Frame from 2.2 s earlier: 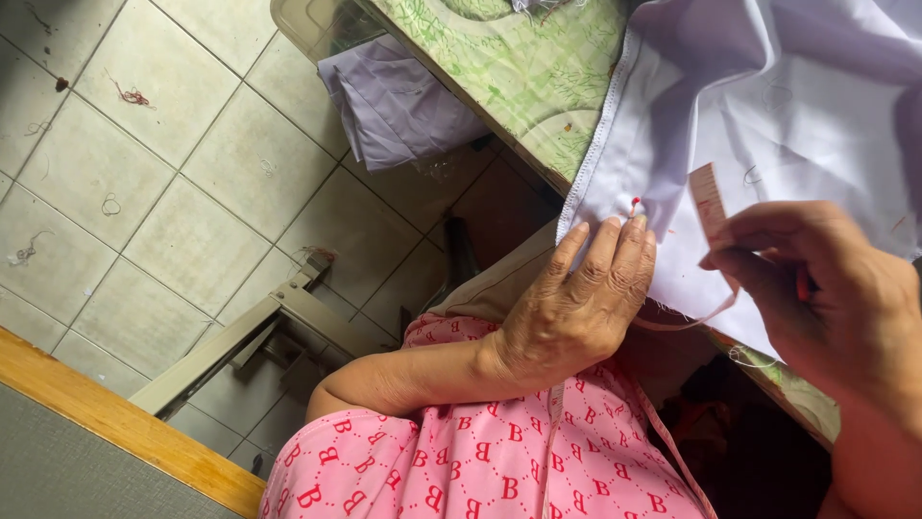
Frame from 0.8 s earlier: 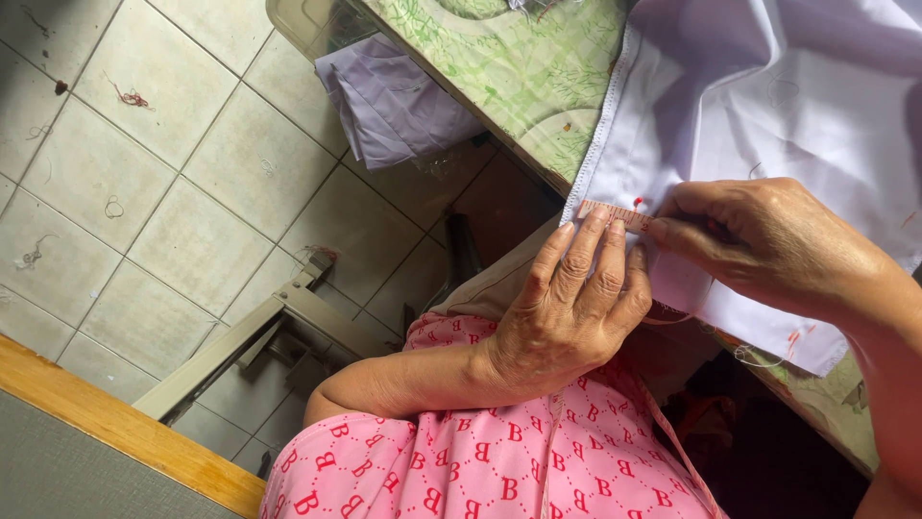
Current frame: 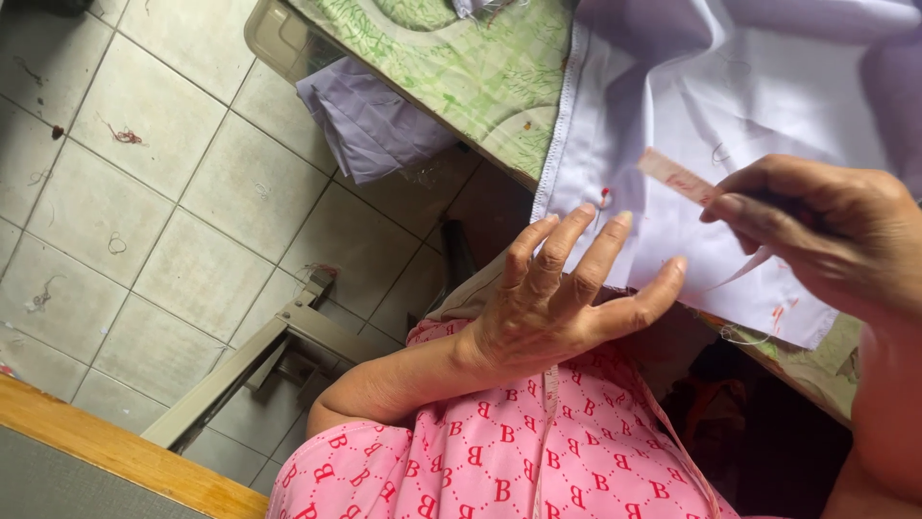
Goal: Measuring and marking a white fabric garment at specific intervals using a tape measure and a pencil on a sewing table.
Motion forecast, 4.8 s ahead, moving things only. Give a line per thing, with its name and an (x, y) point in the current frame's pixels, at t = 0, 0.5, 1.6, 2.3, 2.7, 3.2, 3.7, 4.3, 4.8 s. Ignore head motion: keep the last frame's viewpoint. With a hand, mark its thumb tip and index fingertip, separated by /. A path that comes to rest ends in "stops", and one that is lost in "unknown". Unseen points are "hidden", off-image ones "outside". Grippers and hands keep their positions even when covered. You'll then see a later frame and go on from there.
pink and white tape measure: (689, 183) (679, 199) (660, 207) (628, 214) (624, 210) (631, 213) (733, 261) stops
white fabric garment: (735, 115) (738, 134) (732, 135) stops
orange tailor's chalk: hidden (769, 226) hidden hidden (709, 224) (713, 231) (876, 314) (863, 322) (845, 321)
left hand: (635, 258)/(661, 253) (617, 291)/(605, 242) (592, 211)/(600, 172) (607, 260)/(619, 237) (605, 263)/(620, 229) (630, 266)/(620, 211) (637, 258)/(629, 217) (630, 245)/(630, 218) (638, 257)/(633, 218)
right hand: (710, 213)/(699, 217) (712, 221)/(707, 228) (695, 229)/(692, 232) (668, 229)/(661, 234) (651, 228)/(651, 233) (655, 235)/(653, 239) (795, 301)/(781, 317) (805, 305)/(802, 329) (798, 309)/(807, 327)

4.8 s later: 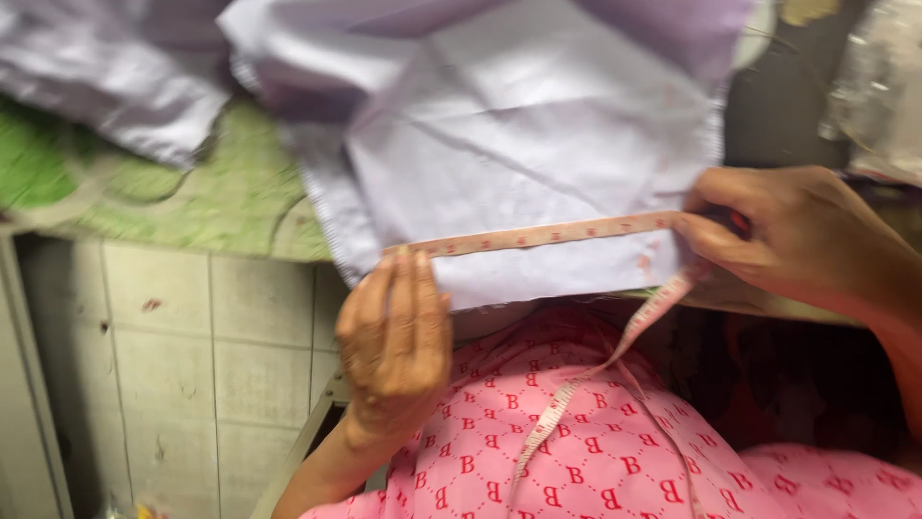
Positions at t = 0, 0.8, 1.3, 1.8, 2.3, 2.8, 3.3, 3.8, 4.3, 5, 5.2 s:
pink and white tape measure: (576, 231) (571, 233) (571, 233) (553, 235) (553, 230) (544, 234) (540, 233) (536, 235) (504, 240) (633, 393) (619, 412)
orange tailor's chalk: (739, 222) (756, 216) (732, 223) (727, 221) (825, 167) (684, 194) (663, 205) (667, 213) (671, 220) (716, 391) (634, 372)
left hand: (444, 292)/(425, 257) (453, 312)/(427, 260) (457, 288)/(429, 256) (632, 288)/(634, 238) (642, 280)/(637, 228) (652, 288)/(635, 231) (627, 278)/(633, 227) (636, 284)/(633, 230) (625, 252)/(623, 247) (575, 417)/(584, 399) (568, 400)/(597, 396)
right hand: (688, 230)/(708, 243) (694, 215)/(703, 237) (695, 229)/(704, 244) (690, 228)/(695, 241) (744, 183)/(760, 147) (683, 202)/(687, 186) (659, 207)/(658, 196) (667, 196)/(668, 185) (658, 242)/(669, 236) (713, 418)/(728, 411) (640, 434)/(653, 395)

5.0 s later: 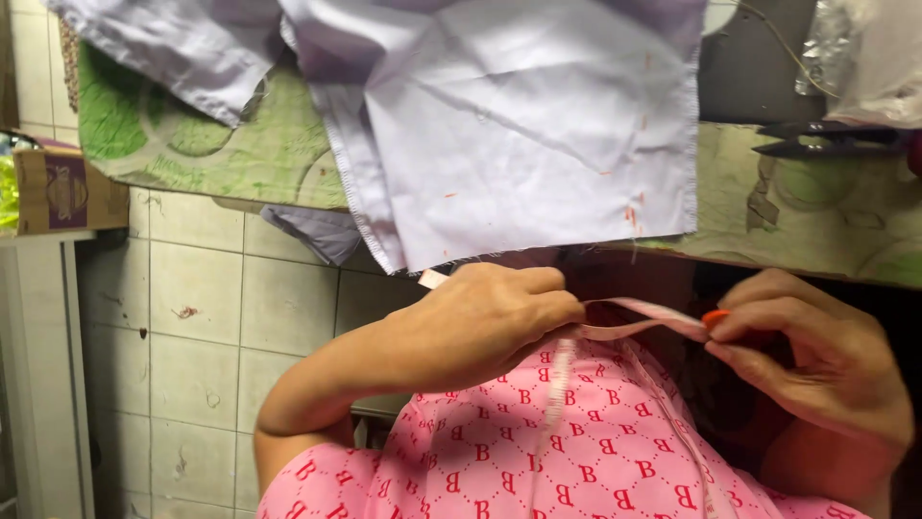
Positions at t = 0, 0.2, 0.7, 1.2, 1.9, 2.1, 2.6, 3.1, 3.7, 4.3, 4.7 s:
pink and white tape measure: (634, 317) (614, 341) (599, 260) (619, 246) (620, 261) (624, 260) (629, 260) (629, 263) (612, 275) (612, 279) (632, 290)
orange tailor's chalk: (716, 317) (641, 301) (647, 306) (657, 310) (652, 322) (655, 321) (658, 320) (665, 322) (642, 326) (638, 323) hidden
left hand: (576, 332)/(586, 320) (573, 331)/(601, 330) (594, 187)/(596, 193) (597, 154)/(635, 134) (621, 219)/(638, 189) (616, 223)/(640, 188) (621, 223)/(643, 185) (615, 214)/(641, 185) (609, 227)/(624, 210) (609, 228)/(615, 220) (598, 210)/(598, 221)
right hand: (715, 345)/(728, 333) (643, 360)/(654, 321) (618, 330)/(644, 326) (625, 335)/(654, 331) (626, 346)/(650, 343) (627, 345)/(653, 342) (632, 341)/(655, 340) (639, 344)/(664, 343) (623, 349)/(641, 344) (637, 340)/(639, 341) (666, 339)/(659, 334)

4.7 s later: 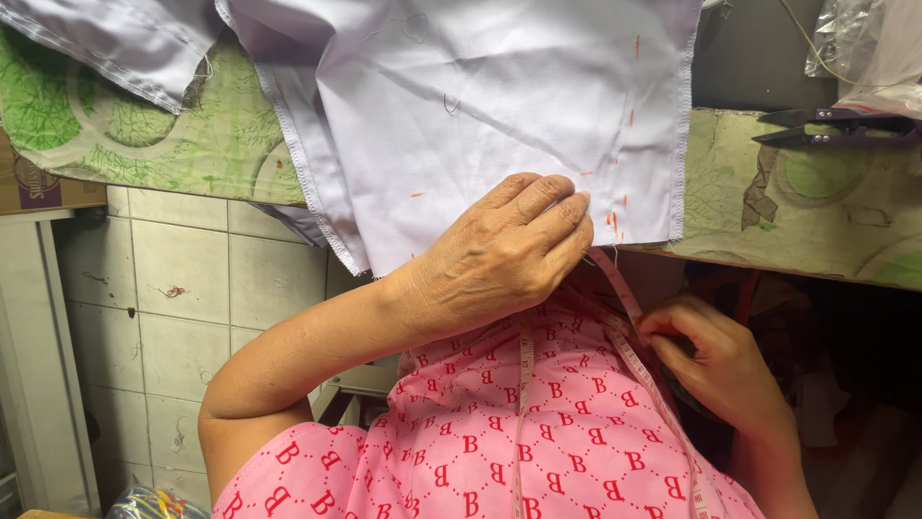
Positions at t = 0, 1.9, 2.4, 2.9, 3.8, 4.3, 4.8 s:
pink and white tape measure: (617, 285) (506, 382) stops
white fabric garment: (468, 84) (404, 102) (267, 95) (170, 237) (79, 106) (103, 44) outside
left hand: (574, 216)/(574, 227) (356, 269)/(375, 254) (67, 299)/(83, 293) outside outside outside unknown

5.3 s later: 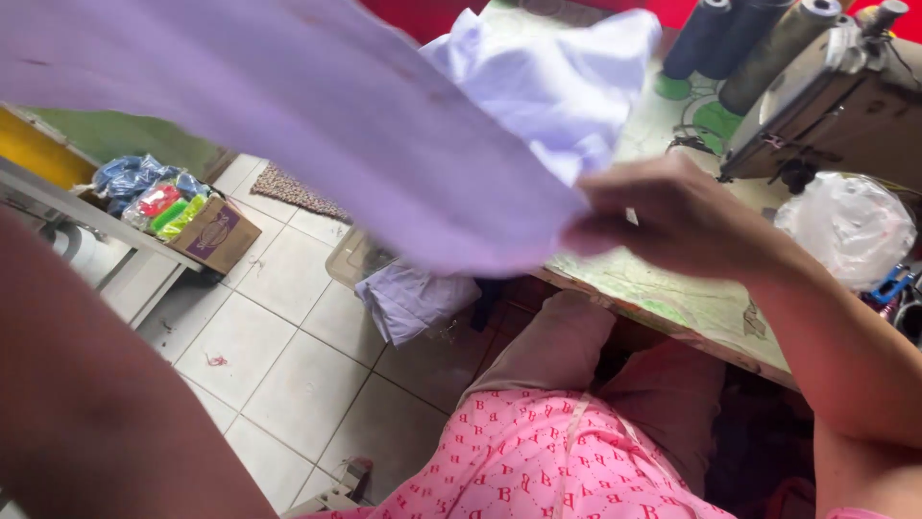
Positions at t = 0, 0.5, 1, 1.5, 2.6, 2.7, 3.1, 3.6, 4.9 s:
white fabric garment: (447, 144) (515, 248) (548, 262) (570, 271) (586, 274) (585, 271) (595, 254) (593, 252) (580, 223)
left hand: (423, 21)/(400, 31) (511, 6)/(488, 14) unknown
right hand: (568, 226)/(577, 238) (695, 290)/(700, 280) (714, 327)/(724, 295) (636, 348)/(635, 349) (642, 281)/(658, 244) (642, 281)/(659, 243) (645, 264)/(672, 226) (645, 270)/(676, 230) (679, 320)/(688, 297)

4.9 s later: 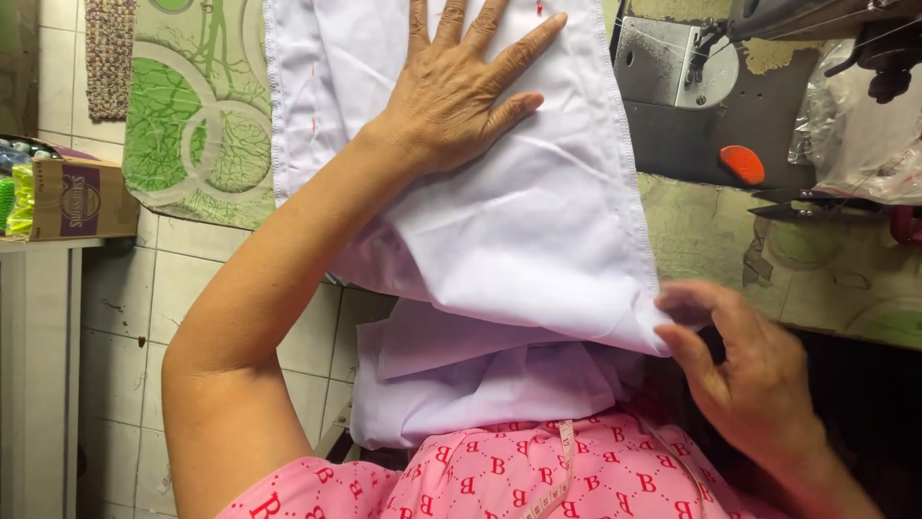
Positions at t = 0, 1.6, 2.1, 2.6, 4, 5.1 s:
pink and white tape measure: (562, 473) (562, 473) (708, 462) (593, 404) (590, 185) (584, 187)
white fabric garment: (490, 231) (491, 209) stops
left hand: (548, 99)/(561, 19) (639, 270)/(660, 165) (666, 517)/(669, 479) (416, 338)/(413, 330) outside (582, 118)/outside
right hand: (658, 322)/(670, 283) outside outside/(816, 509) (905, 487)/(790, 445) (651, 304)/(652, 278) (656, 310)/(655, 282)

